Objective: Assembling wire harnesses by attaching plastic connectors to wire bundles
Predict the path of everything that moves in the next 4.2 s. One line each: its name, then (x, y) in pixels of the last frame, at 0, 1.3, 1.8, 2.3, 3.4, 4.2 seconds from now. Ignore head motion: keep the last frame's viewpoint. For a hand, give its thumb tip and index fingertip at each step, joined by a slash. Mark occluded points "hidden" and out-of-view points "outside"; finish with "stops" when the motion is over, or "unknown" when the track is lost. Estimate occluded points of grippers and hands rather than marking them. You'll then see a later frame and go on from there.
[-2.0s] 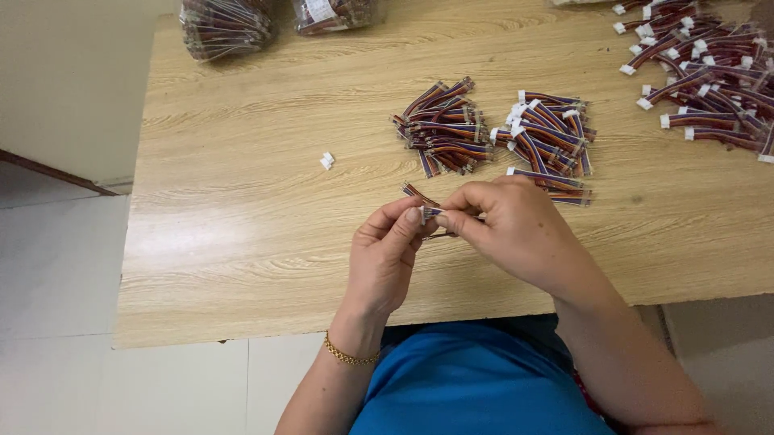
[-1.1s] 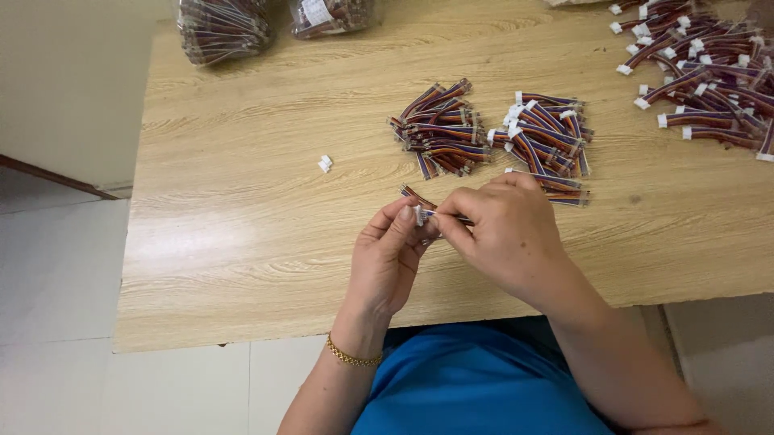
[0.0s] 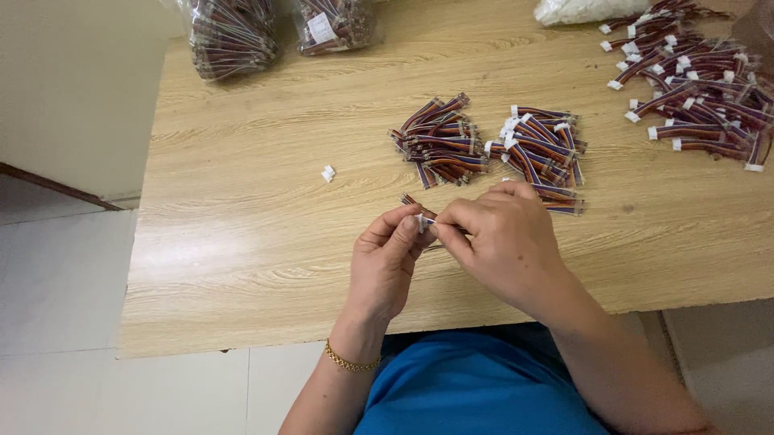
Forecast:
white plastic connector: (421, 224) (421, 221) (420, 218) (417, 217) (398, 199) (386, 194)
multicolored ribbon wire bundle: (460, 227) (458, 226) (457, 228) (452, 227) (436, 208) (432, 207)
left hand: (411, 221)/(417, 208) (420, 223)/(425, 213) (418, 220)/(425, 211) (415, 217)/(419, 207) (393, 198)/(400, 191) (421, 218)/(420, 210)
right hand: (440, 223)/(449, 230) (441, 223)/(450, 229) (439, 224)/(444, 228) (435, 226)/(448, 233) (443, 220)/(443, 230) (439, 216)/(436, 214)

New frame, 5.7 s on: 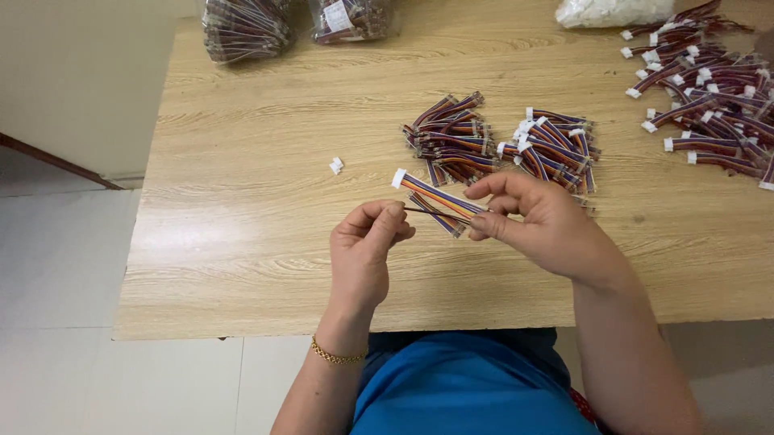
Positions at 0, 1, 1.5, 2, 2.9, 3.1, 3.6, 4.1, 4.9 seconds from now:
white plastic connector: (399, 179) (432, 190) (435, 200) (432, 209) (430, 217) stops
multicolored ribbon wire bundle: (445, 202) (469, 210) (472, 217) (469, 219) (463, 219) stops
left hand: (399, 207)/(399, 208) (421, 217)/(425, 217) (408, 213)/(425, 219) (425, 207)/(427, 193) (425, 220)/(429, 204) stops
right hand: (476, 222)/(469, 196) (449, 211)/(450, 225) (444, 216)/(448, 228) (447, 222)/(446, 228) (456, 228)/(464, 238) (457, 228)/(462, 240) (457, 224)/(465, 239) stops

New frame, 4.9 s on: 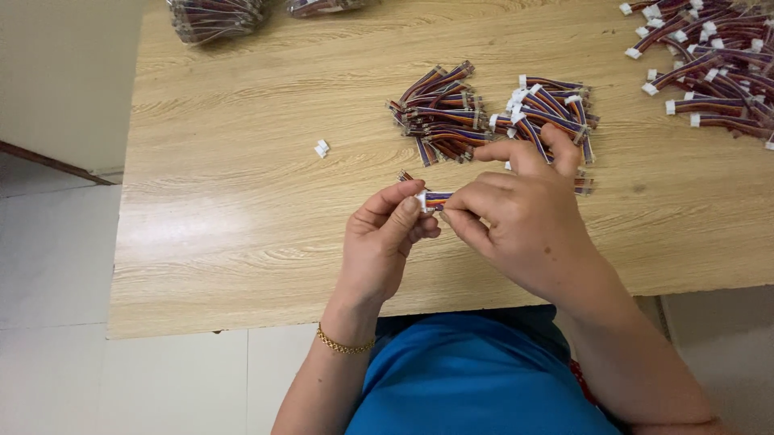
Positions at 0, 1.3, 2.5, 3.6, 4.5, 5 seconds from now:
white plastic connector: (421, 201) (418, 201) (423, 203) (425, 205) (427, 195) (502, 131)
multicolored ribbon wire bundle: (453, 201) (450, 198) (455, 196) (457, 188) (458, 187) (533, 147)
right hand: (446, 203)/(460, 216) (441, 197)/(452, 214) (443, 199)/(451, 207) (441, 200)/(449, 207) (437, 199)/(446, 205) (520, 151)/(523, 145)

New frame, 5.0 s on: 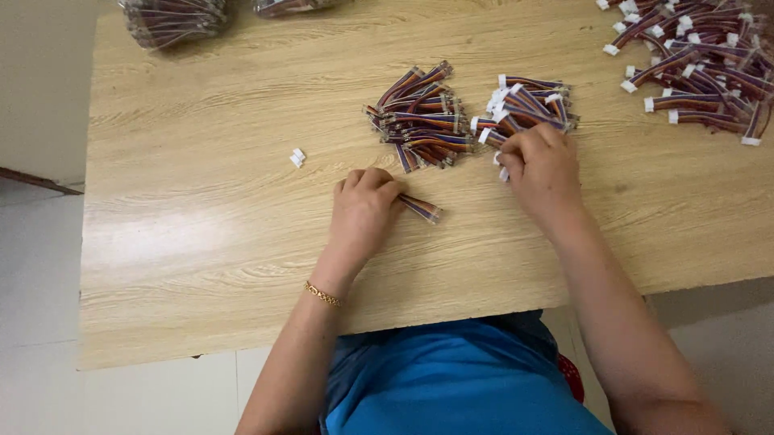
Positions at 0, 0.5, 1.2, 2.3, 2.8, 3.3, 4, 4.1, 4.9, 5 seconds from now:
multicolored ribbon wire bundle: (414, 203) (414, 199) (436, 202) (436, 204) (425, 201) (417, 212) (424, 185) (421, 180) (439, 188) (438, 192)
white plastic connector: (300, 155) (300, 155) (300, 155) (300, 155) (300, 155) (300, 155) (300, 155) (302, 153) (368, 178) (385, 185)
left hand: (400, 208)/(400, 191) (399, 198)/(395, 193) (429, 214)/(436, 209) (408, 213)/(416, 220) (399, 206)/(400, 212) (411, 213)/(409, 211) (308, 162)/(286, 146) (310, 164)/(294, 155) (359, 168)/(362, 154) (381, 187)/(387, 169)
right hand: (502, 155)/(505, 149) (426, 204)/(433, 198) (441, 189)/(435, 162) (456, 183)/(451, 154) (445, 188)/(442, 171) (422, 203)/(434, 202) (406, 182)/(407, 189) (399, 179)/(402, 182) (415, 180)/(411, 184) (415, 185)/(411, 190)

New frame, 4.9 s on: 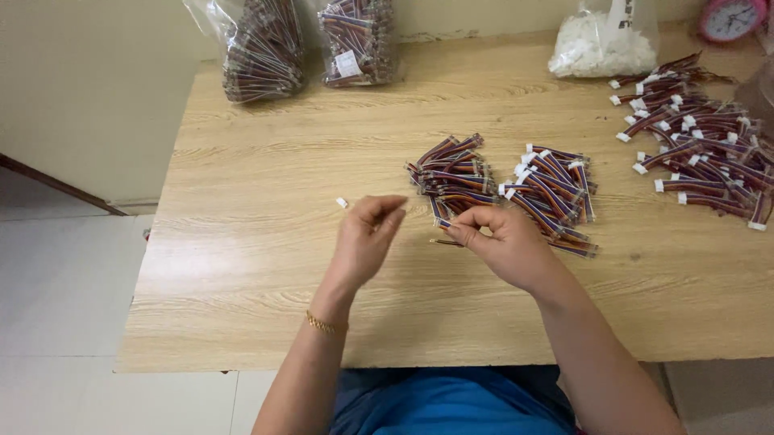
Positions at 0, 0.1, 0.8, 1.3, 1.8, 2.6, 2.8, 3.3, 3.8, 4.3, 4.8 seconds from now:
multicolored ribbon wire bundle: (472, 236) (472, 239) (479, 259) (480, 250) (477, 252) stops
white plastic connector: (407, 223) (422, 230) (428, 236) (432, 241) (434, 244) (433, 245) stops
left hand: (400, 214)/(404, 202) (420, 231)/(426, 216) (437, 243)/(442, 242) (426, 244)/(433, 228) (429, 247)/(427, 228) (432, 250)/(444, 233) (430, 248)/(432, 226) stops
right hand: (451, 227)/(447, 231) (451, 231)/(447, 236) (450, 250)/(454, 261) (457, 243)/(456, 253) (450, 246)/(449, 255) (455, 245)/(452, 257) (454, 246)/(453, 258) (455, 253)/(454, 262) (453, 251)/(456, 262) stops

